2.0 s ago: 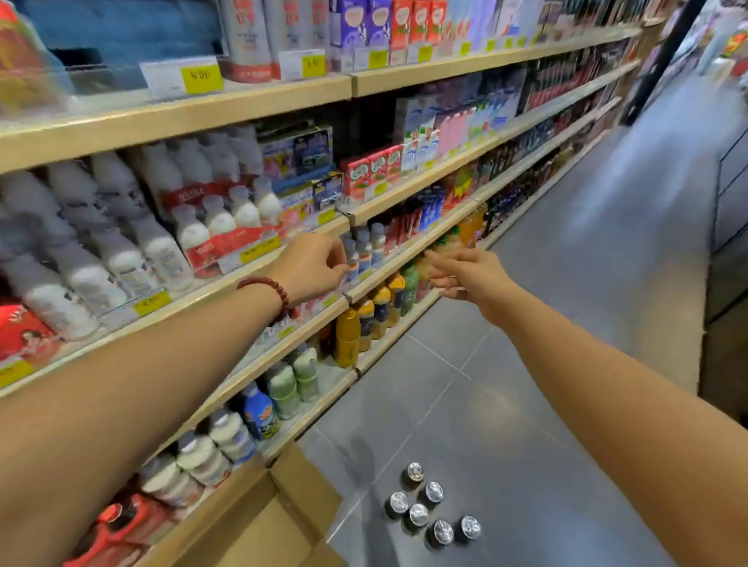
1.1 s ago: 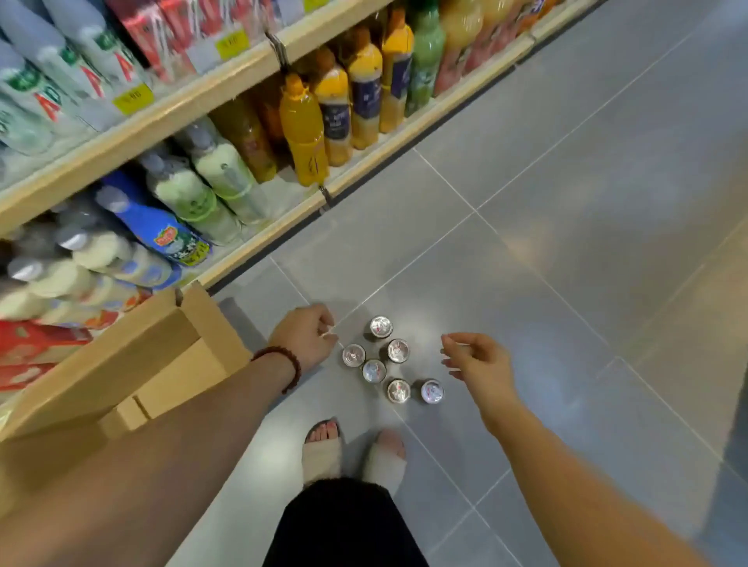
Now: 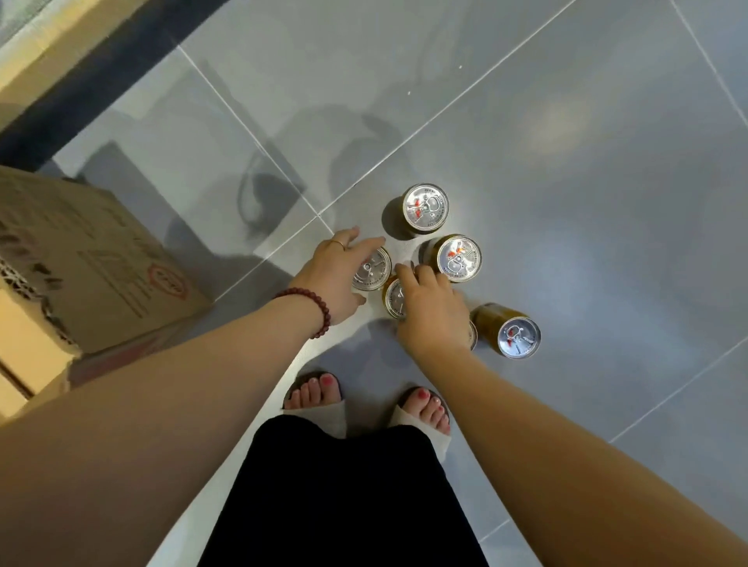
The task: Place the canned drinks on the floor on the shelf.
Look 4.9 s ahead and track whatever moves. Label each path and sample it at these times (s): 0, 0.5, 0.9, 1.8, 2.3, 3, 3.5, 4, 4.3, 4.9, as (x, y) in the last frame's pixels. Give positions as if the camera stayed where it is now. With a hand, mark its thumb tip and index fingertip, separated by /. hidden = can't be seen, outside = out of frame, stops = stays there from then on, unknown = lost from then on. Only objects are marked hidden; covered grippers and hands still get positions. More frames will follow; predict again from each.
gold drink can: (370, 268) (355, 261) hidden hidden hidden hidden hidden hidden hidden hidden
gold drink can: (399, 298) (394, 293) (404, 100) hidden hidden hidden hidden hidden hidden hidden
right hand: (397, 318)/(401, 259) (401, 317)/(395, 255) (295, 245)/outside unknown

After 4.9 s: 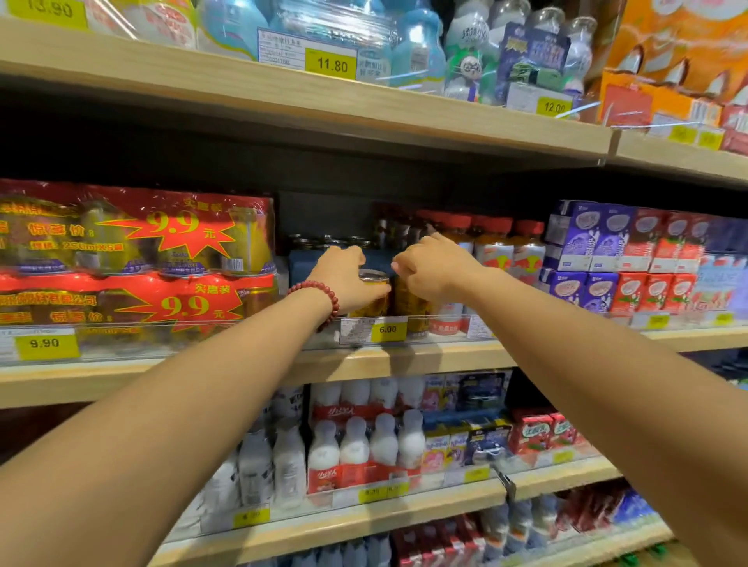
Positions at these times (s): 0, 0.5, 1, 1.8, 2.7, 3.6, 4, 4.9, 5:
gold drink can: hidden hidden hidden outside outside outside outside (279, 320) (268, 278)
gold drink can: hidden hidden hidden outside outside outside outside (465, 343) (438, 302)
left hand: (389, 281)/(365, 261) (386, 374)/(388, 367) outside outside outside outside outside (314, 303)/(305, 246) (302, 257)/(283, 206)
right hand: (392, 264)/(402, 273) (439, 379)/(448, 366) outside outside outside outside outside (439, 305)/(457, 270) (416, 263)/(439, 238)

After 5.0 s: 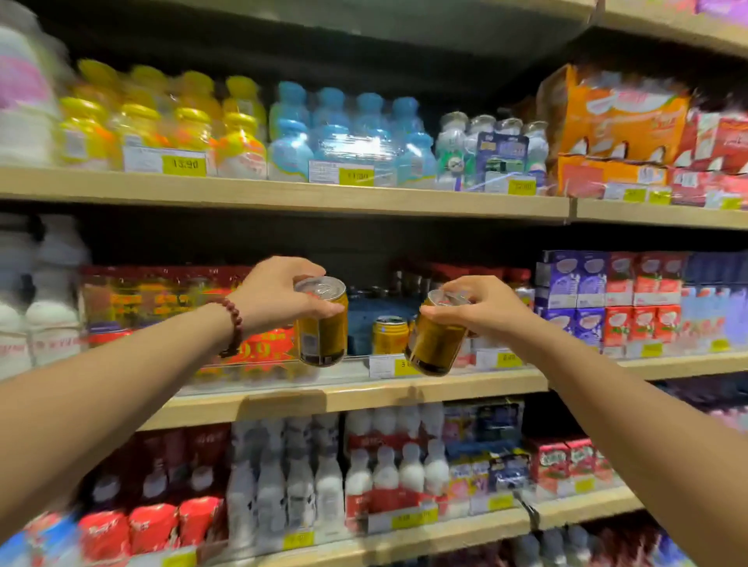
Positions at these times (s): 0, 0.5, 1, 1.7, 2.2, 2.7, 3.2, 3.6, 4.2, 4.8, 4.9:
gold drink can: (321, 321) (347, 299) (350, 335) (353, 342) stops
gold drink can: (438, 332) (408, 274) (421, 284) (424, 291) (423, 289) (426, 297) stops
left hand: (344, 306)/(328, 272) (365, 281)/(347, 269) (367, 316)/(354, 313) (366, 323)/(350, 317) (364, 304)/(355, 287) (424, 407)/(424, 402) outside outside outside outside outside
right hand: (421, 305)/(438, 287) (390, 246)/(412, 234) (398, 260)/(416, 256) (404, 268)/(418, 266) (415, 261)/(429, 247) (495, 382)/(508, 373) outside outside unknown

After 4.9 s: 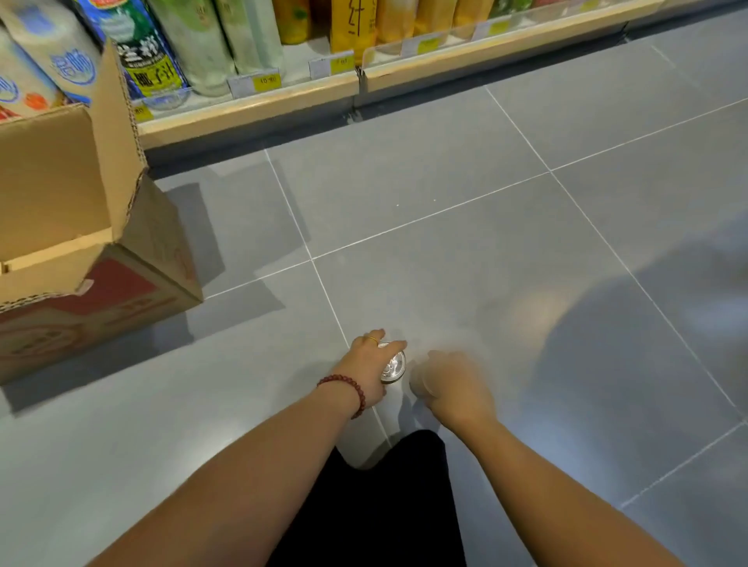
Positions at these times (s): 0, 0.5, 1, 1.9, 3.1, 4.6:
gold drink can: (392, 365) (365, 324) hidden hidden hidden hidden
gold drink can: (423, 379) (445, 338) hidden hidden hidden hidden
left hand: (380, 387)/(403, 341) (358, 355)/(376, 304) unknown
right hand: (424, 398)/(431, 355) (440, 358)/(444, 308) unknown

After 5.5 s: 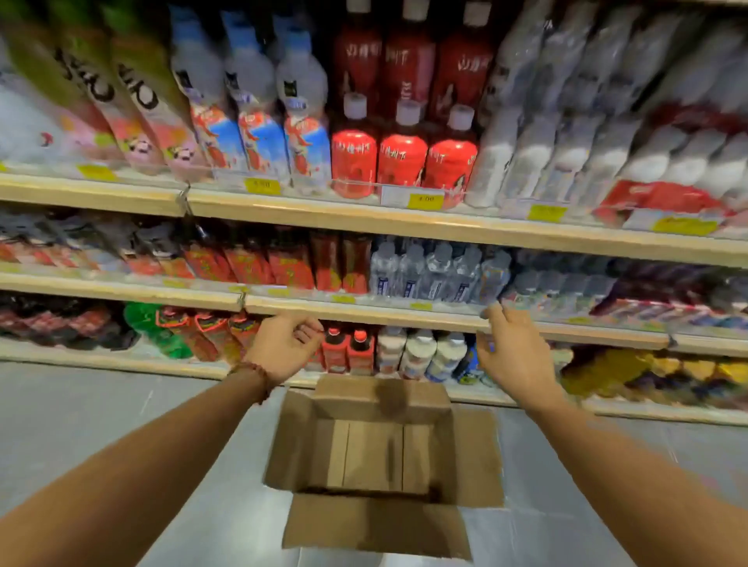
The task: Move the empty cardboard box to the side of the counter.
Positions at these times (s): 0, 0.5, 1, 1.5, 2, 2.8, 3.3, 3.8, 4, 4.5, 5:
open cardboard box: (380, 462) (380, 462) (374, 460) (338, 478) outside hidden hidden hidden hidden hidden hidden
left hand: (318, 337)/(322, 335) (295, 461)/(272, 424) (280, 453)/(275, 445) (209, 482)/(205, 468) outside unknown
right hand: (480, 333)/(486, 318) (461, 468)/(473, 451) (477, 463)/(489, 459) (453, 442)/(453, 440) (186, 444)/(189, 444) unknown

